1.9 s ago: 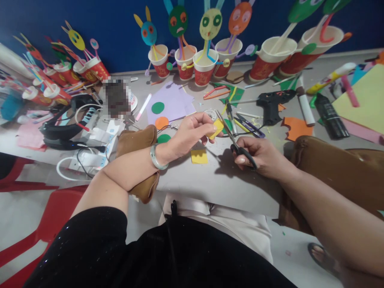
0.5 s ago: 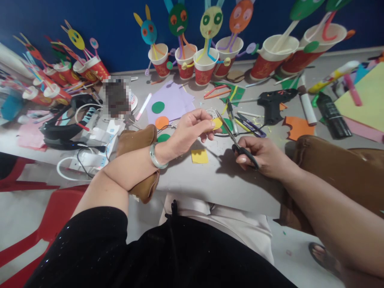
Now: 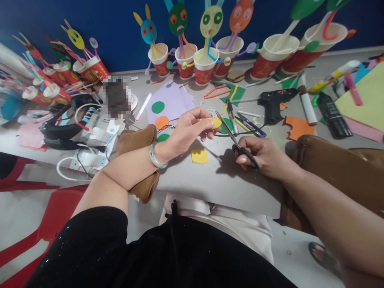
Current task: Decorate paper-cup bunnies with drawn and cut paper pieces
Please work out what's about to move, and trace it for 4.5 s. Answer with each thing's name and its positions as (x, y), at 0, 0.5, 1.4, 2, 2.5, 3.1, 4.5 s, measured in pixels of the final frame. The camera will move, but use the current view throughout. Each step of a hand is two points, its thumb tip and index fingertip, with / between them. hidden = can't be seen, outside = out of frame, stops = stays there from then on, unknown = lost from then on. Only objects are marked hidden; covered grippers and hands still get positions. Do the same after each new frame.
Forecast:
small yellow paper piece: (215, 122) (211, 121) (208, 117) (208, 115) (208, 113) (214, 122) (215, 126)
left hand: (220, 119)/(204, 122) (220, 116)/(205, 121) (230, 117)/(212, 126) (228, 116)/(212, 124) (225, 116)/(212, 123) (229, 131)/(217, 132) (226, 136)/(218, 136)

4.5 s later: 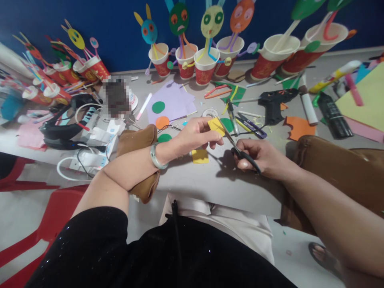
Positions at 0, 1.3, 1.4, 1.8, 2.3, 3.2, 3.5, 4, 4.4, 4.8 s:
small yellow paper piece: (216, 126) (217, 124) (217, 124) (218, 124) (218, 124) (219, 123) (220, 123) (222, 122) stops
left hand: (227, 136)/(218, 136) (226, 134)/(217, 133) (226, 134)/(217, 133) (226, 134)/(217, 133) (227, 134)/(217, 134) (227, 133)/(213, 134) (228, 132)/(210, 132) (227, 130)/(209, 131) (227, 128)/(210, 129) (236, 129)/(214, 133)

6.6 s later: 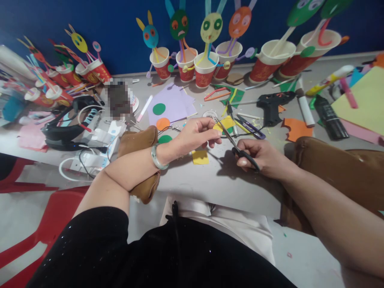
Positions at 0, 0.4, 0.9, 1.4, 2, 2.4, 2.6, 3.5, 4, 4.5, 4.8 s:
left hand: (232, 131)/(210, 135) (233, 134)/(212, 137) (234, 134)/(213, 137) (226, 134)/(213, 136) (228, 132)/(211, 135) (234, 134)/(212, 137) (233, 133)/(212, 137) (226, 131)/(207, 133) (229, 134)/(211, 136) (224, 134)/(209, 135) (224, 133)/(209, 134)

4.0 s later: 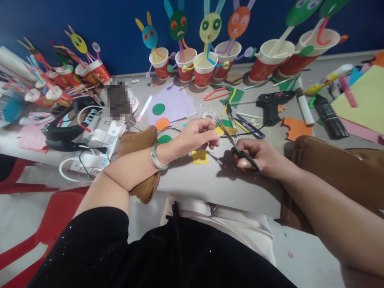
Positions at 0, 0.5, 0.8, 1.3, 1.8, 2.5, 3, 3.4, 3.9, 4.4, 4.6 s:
black-handled scissors: (236, 148) (237, 148) (237, 148) (237, 148) (237, 147) (237, 147) (237, 147) (240, 142) (265, 126) (271, 126) (271, 124)
small yellow paper piece: (227, 125) hidden hidden hidden hidden hidden hidden hidden hidden (237, 129) (236, 128)
small yellow paper circle: (219, 131) (219, 131) (219, 130) (219, 130) (218, 129) (217, 128) (218, 127) (218, 128) (226, 163) stops
left hand: (229, 133)/(210, 136) (224, 133)/(209, 135) (224, 133)/(208, 134) (223, 132)/(207, 132) (220, 131)/(206, 131) (218, 130)/(206, 131) (227, 128)/(209, 130) (225, 130)/(210, 131) (220, 154)/(222, 156) (234, 128)/(231, 123) (235, 130)/(229, 124)
right hand: (233, 163)/(241, 159) (233, 163)/(241, 158) (233, 162)/(242, 159) (234, 163)/(244, 159) (233, 161)/(243, 158) (231, 163)/(244, 158) (231, 162)/(244, 157) (232, 156)/(244, 153) (247, 132)/(255, 138) (239, 134)/(256, 129) (237, 135)/(256, 128)

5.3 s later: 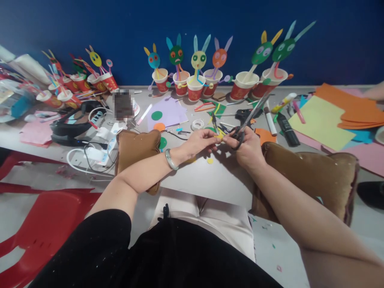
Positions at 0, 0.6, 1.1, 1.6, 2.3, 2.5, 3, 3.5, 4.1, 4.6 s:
black-handled scissors: (242, 131) (242, 131) (222, 137) (225, 137) (241, 133) (243, 133) (244, 132) (234, 135) (221, 141) (220, 141)
small yellow paper piece: (220, 135) (220, 136) (210, 122) (211, 123) (218, 144) (219, 142) (220, 141) (218, 131) (214, 122) (214, 122)
left hand: (227, 138)/(217, 139) (222, 138)/(215, 139) (213, 125)/(204, 127) (211, 127)/(205, 128) (216, 147)/(213, 146) (219, 145)/(214, 144) (220, 143)/(215, 144) (217, 134)/(211, 135) (216, 125)/(206, 126) (220, 124)/(206, 127)
right hand: (218, 137)/(233, 134) (218, 137)/(233, 134) (210, 149)/(221, 147) (213, 146)/(222, 145) (214, 144)/(227, 140) (216, 142)/(230, 138) (218, 140)/(233, 137) (216, 141)/(226, 140) (213, 148)/(220, 149) (213, 148)/(219, 150)

